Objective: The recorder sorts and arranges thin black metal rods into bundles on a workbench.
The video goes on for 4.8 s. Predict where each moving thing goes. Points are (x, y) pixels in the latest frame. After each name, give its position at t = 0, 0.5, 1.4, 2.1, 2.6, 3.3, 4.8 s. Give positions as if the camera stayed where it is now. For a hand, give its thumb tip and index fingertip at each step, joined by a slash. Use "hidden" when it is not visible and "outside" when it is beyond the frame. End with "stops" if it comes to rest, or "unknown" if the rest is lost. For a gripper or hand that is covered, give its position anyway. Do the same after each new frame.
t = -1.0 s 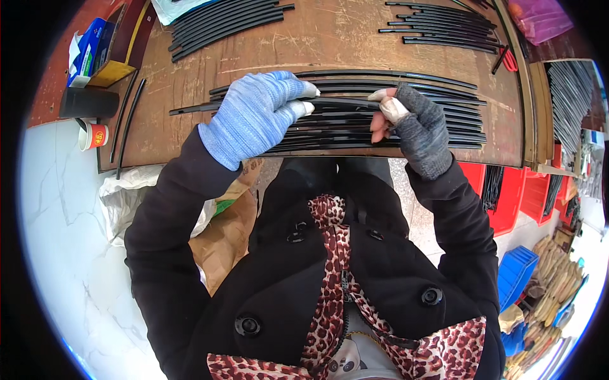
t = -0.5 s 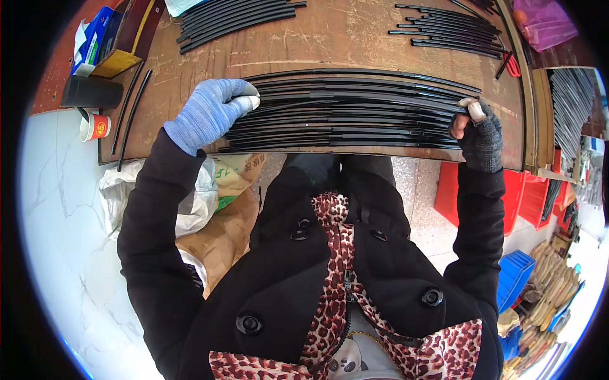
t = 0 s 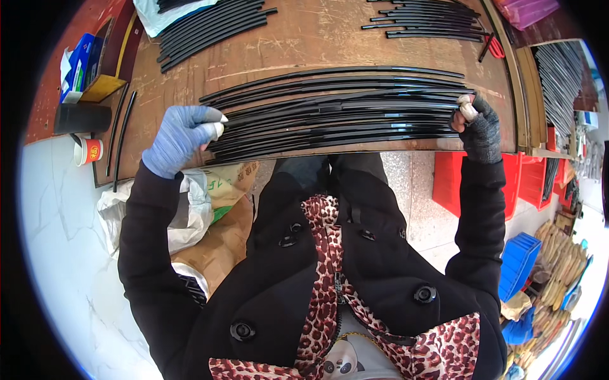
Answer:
long black rod with sleeve: (338, 98) (352, 88) (353, 78) (323, 80) (323, 80) hidden hidden
black sleeve tube: hidden hidden hidden (217, 44) (217, 57) (266, 69) (272, 101)
thin black metal rod: (436, 35) (436, 35) (436, 35) (425, 47) (415, 54) (416, 73) (372, 87)
left hand: (212, 125)/(220, 118) (189, 130)/(195, 120) (210, 100)/(217, 88) (202, 51)/(205, 38) (201, 64)/(205, 49) (229, 87)/(239, 75) (257, 108)/(267, 101)
right hand: (467, 104)/(460, 96) (494, 103)/(489, 94) (463, 86)/(464, 80) (438, 53)/(429, 40) (424, 67)/(415, 49) (430, 88)/(422, 72) (414, 88)/(406, 75)

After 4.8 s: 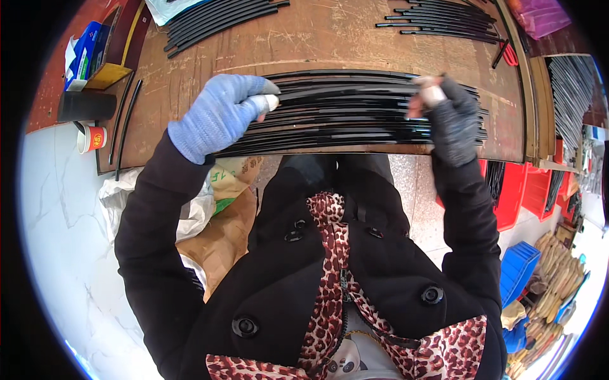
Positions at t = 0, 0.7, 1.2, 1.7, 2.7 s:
black sleeve tube: (281, 97) (267, 102) (272, 93) (279, 90) (287, 74)
thin black metal rod: (385, 89) (393, 91) (396, 89) (401, 89) (412, 73)
left hand: (265, 103)/(275, 96) (232, 111)/(237, 112) (233, 107)/(237, 94) (241, 101)/(249, 90) (228, 90)/(234, 82)
right hand: (428, 92)/(420, 79) (468, 93)/(462, 86) (467, 102)/(462, 94) (471, 99)/(467, 90) (483, 82)/(480, 73)

